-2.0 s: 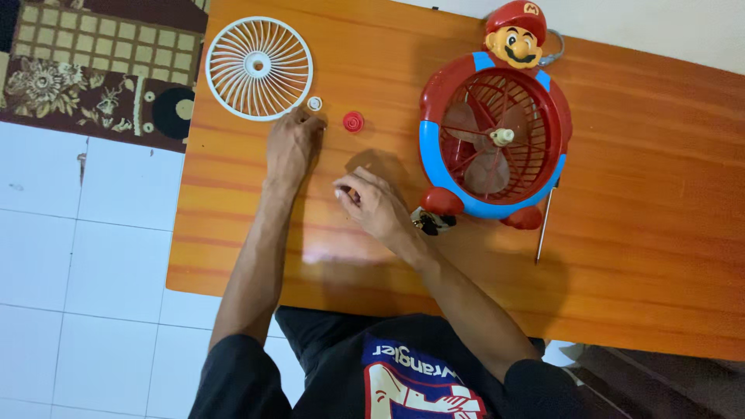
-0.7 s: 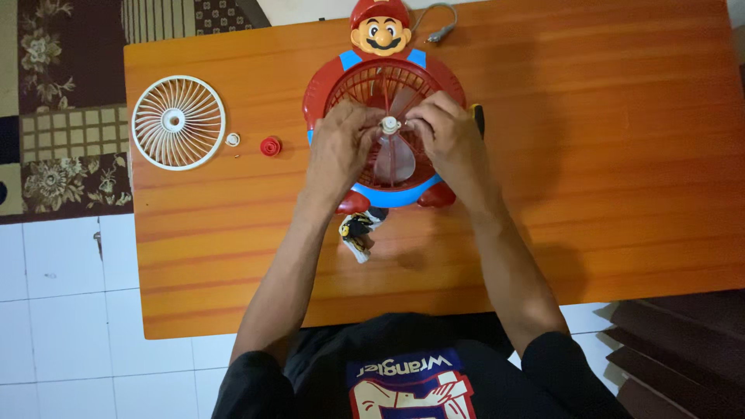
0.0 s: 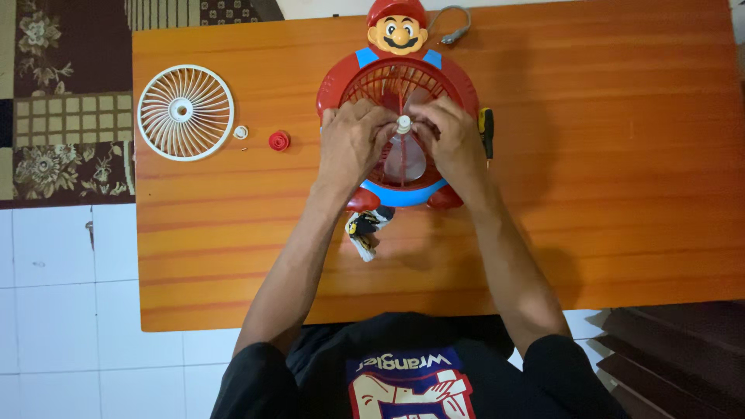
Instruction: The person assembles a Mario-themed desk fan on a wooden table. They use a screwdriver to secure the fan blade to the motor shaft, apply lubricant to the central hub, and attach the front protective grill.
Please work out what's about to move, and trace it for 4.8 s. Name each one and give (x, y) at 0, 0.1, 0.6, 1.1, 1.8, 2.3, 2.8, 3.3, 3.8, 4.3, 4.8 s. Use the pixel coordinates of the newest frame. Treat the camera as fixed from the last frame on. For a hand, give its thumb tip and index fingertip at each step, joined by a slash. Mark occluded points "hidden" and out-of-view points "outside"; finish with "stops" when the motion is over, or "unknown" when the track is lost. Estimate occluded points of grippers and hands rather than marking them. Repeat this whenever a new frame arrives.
black and yellow screwdriver: (488, 154) (488, 154) (488, 154) (509, 155) (476, 71) (477, 66) (474, 67) (479, 66) (470, 73) (468, 71) (464, 60)
left hand: (395, 128)/(393, 120) (394, 128)/(394, 120) (390, 137)/(393, 121) (411, 133)/(411, 115) (408, 130)/(407, 114) (405, 133)/(407, 113) (405, 134)/(409, 120) (410, 134)/(412, 111) stops
right hand: (413, 127)/(415, 116) (412, 129)/(415, 116) (504, 112)/(516, 108) (504, 134)/(515, 130) (481, 70)/(499, 50) (484, 64)/(507, 41) (479, 69)/(502, 42) (485, 69)/(512, 39) (474, 77)/(496, 55) (465, 74)/(505, 42) (460, 25)/outside

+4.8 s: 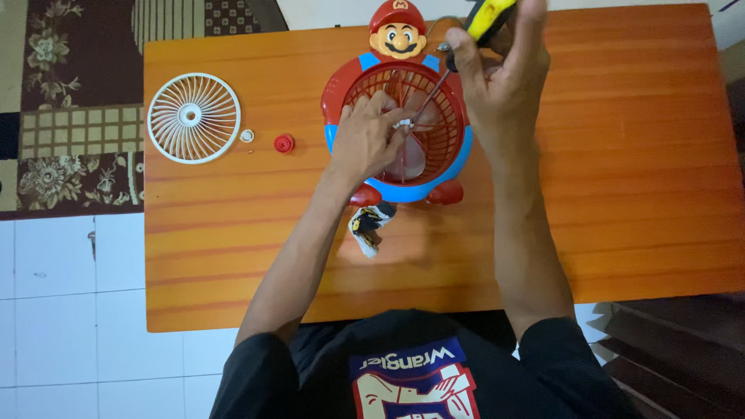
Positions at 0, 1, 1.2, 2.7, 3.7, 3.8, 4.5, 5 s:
black and yellow screwdriver: (459, 54) (443, 55) (452, 62) (449, 62) (448, 53) (446, 58) stops
left hand: (406, 133)/(411, 116) (414, 115)/(418, 100) (421, 120)/(418, 100) (417, 112)/(420, 102) (415, 110)/(423, 95) (411, 112)/(420, 99) stops
right hand: (454, 27)/outside (430, 33)/outside (440, 26)/outside (441, 40)/(467, 9) (443, 35)/outside (438, 35)/outside (432, 44)/(471, 1) (439, 38)/(485, 6)

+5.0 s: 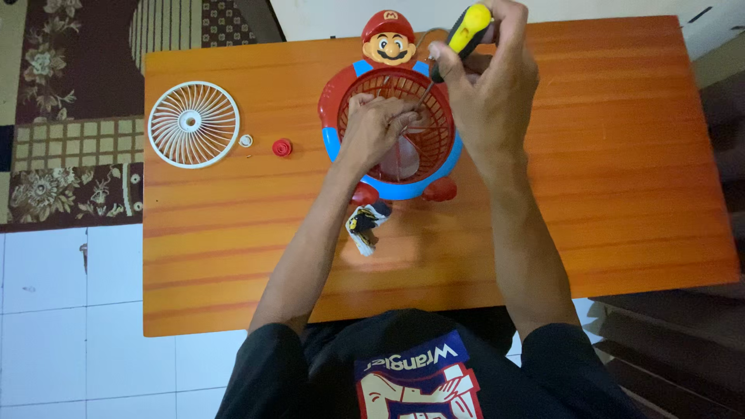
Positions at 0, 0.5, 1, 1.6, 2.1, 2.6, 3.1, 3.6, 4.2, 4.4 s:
black and yellow screwdriver: (443, 65) (432, 59) (429, 63) (430, 62) (414, 64) (411, 67) (414, 69) (419, 71) (427, 67) (410, 71)
left hand: (411, 117)/(417, 107) (380, 135)/(386, 124) (386, 129)/(384, 122) (387, 129)/(386, 123) (393, 124)/(389, 121) (388, 124)/(390, 119) (386, 124)/(389, 114) (388, 122)/(390, 113) (398, 123)/(394, 114) (392, 119)/(392, 112)
right hand: (438, 46)/(479, 17) (437, 37)/outside (425, 42)/(460, 4) (422, 38)/(457, 1) (421, 57)/(430, 12) (409, 59)/(438, 12) (409, 59)/(432, 14) (402, 55)/(436, 12) (408, 32)/(450, 8) (409, 62)/(417, 15)

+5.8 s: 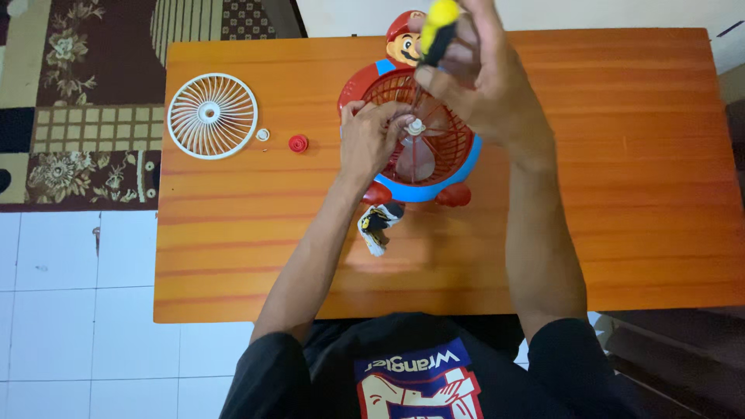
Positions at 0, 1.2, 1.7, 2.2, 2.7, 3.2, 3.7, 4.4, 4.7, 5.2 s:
black and yellow screwdriver: (427, 63) (438, 60) (440, 59) (411, 61) (560, 48) (536, 134) (497, 160) (503, 156) stops
white, black and yellow cloth: (376, 226) (376, 226) (376, 226) (376, 226) (376, 226) (376, 226) (376, 226) (376, 226) (374, 226) (424, 118)
left hand: (411, 118)/(409, 112) (410, 128)/(412, 115) (405, 128)/(412, 114) (402, 128)/(407, 116) (393, 121)/(401, 108) (399, 123)/(405, 113) (404, 126)/(415, 115) (394, 107)/(405, 95) (379, 106)/(384, 90) (378, 113)/(378, 91)
right hand: (422, 75)/outside (445, 57)/(483, 19) (444, 48)/(486, 19) (404, 59)/(427, 22) (625, 42)/(658, 27) (553, 161)/(563, 164) (496, 184)/(508, 184) (435, 228)/(442, 215) (377, 246)/(379, 226) (429, 112)/(429, 90)

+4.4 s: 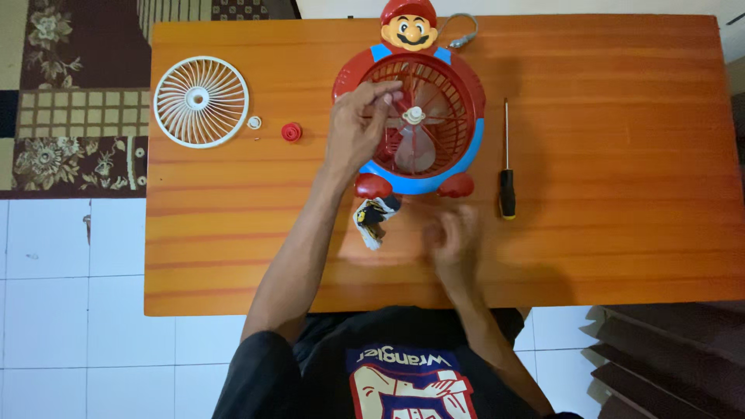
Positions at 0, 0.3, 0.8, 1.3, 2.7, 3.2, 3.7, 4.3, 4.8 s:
white, black and yellow cloth: (374, 219) (367, 221) (419, 110) (373, 162) (389, 221) (369, 206) (381, 225) (482, 158) (427, 148)
left hand: (388, 97)/(400, 84) (372, 95)/(378, 78) (372, 102)/(373, 78) (362, 100)/(372, 78) (359, 103)/(371, 79) (359, 104)/(373, 81) (353, 105)/(367, 82) (352, 106)/(365, 84) (356, 112)/(368, 86)
right hand: (430, 223)/(437, 210) (371, 240)/(372, 220) (425, 102)/(426, 79) (377, 176)/(377, 158) (389, 222)/(387, 218) (384, 199)/(378, 183) (386, 210)/(381, 205) (483, 159)/(485, 148) (432, 156)/(431, 148)

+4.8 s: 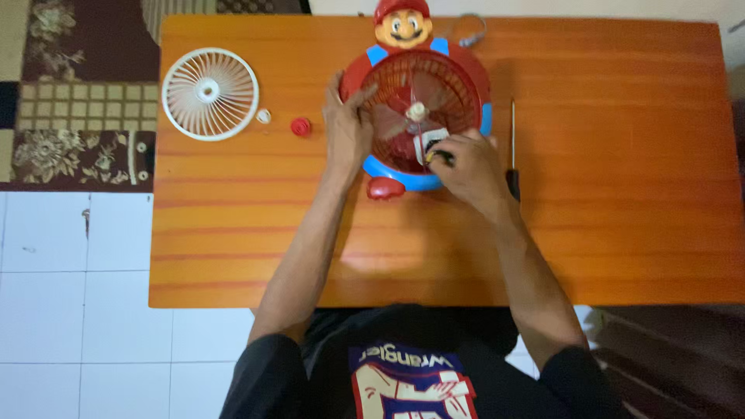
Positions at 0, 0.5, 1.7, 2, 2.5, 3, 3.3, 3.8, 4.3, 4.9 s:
white, black and yellow cloth: (434, 148) (450, 92) (379, 76) (387, 84) (456, 44) (447, 81) (459, 97) (392, 55) (412, 36) outside
red and blue Mario desk fan: (414, 105) (420, 108) (419, 108) (423, 116) (416, 128) (415, 127) (416, 126) (421, 128) (417, 136) (418, 137)
left hand: (361, 112)/(374, 86) (377, 114)/(375, 97) (355, 104)/(344, 66) (362, 100)/(356, 66) (361, 108)/(357, 73) (375, 105)/(379, 65) (376, 110)/(378, 67) (377, 104)/(371, 71) (380, 113)/(376, 72) (379, 115)/(379, 74)
right hand: (436, 157)/(436, 148) (475, 91)/(473, 84) (382, 97)/(373, 87) (390, 108)/(377, 92) (456, 73)/(440, 57) (447, 102)/(437, 88) (452, 112)/(454, 100) (393, 76)/(386, 60) (410, 56)/(409, 45) (442, 12)/(440, 2)

